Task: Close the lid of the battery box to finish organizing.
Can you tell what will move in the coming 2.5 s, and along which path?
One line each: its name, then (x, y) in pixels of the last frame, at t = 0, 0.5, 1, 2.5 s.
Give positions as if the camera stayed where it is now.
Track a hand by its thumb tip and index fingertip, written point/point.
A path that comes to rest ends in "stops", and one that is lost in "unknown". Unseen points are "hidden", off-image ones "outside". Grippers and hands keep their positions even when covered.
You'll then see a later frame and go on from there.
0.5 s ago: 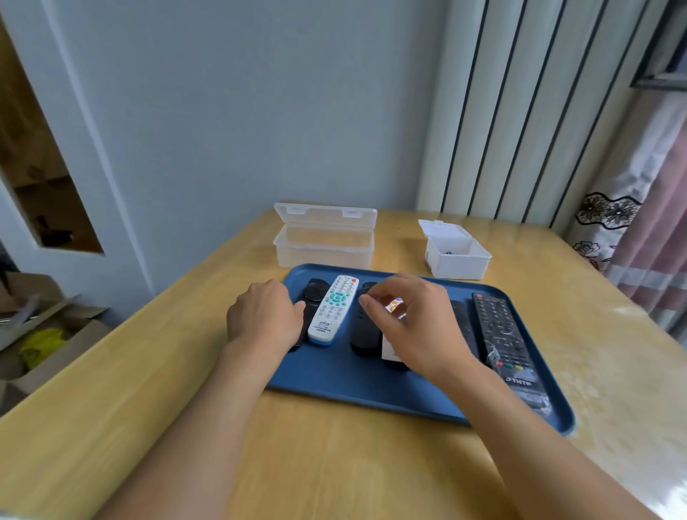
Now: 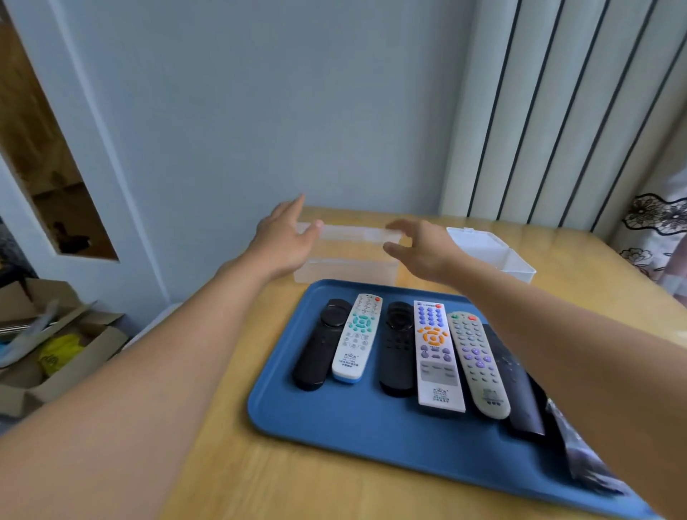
long clear plastic box with hinged lid: (347, 251) (346, 255) (330, 258) (330, 258)
small white battery box with hinged lid: (492, 255) (492, 255) (492, 255) (499, 267)
left hand: (317, 223)/(303, 201) (294, 276)/(316, 247) (457, 241)/(448, 246) (482, 266)/(483, 248)
right hand: (387, 242)/(389, 224) (393, 266)/(391, 265) (515, 258)/(512, 264) (517, 273)/(515, 253)

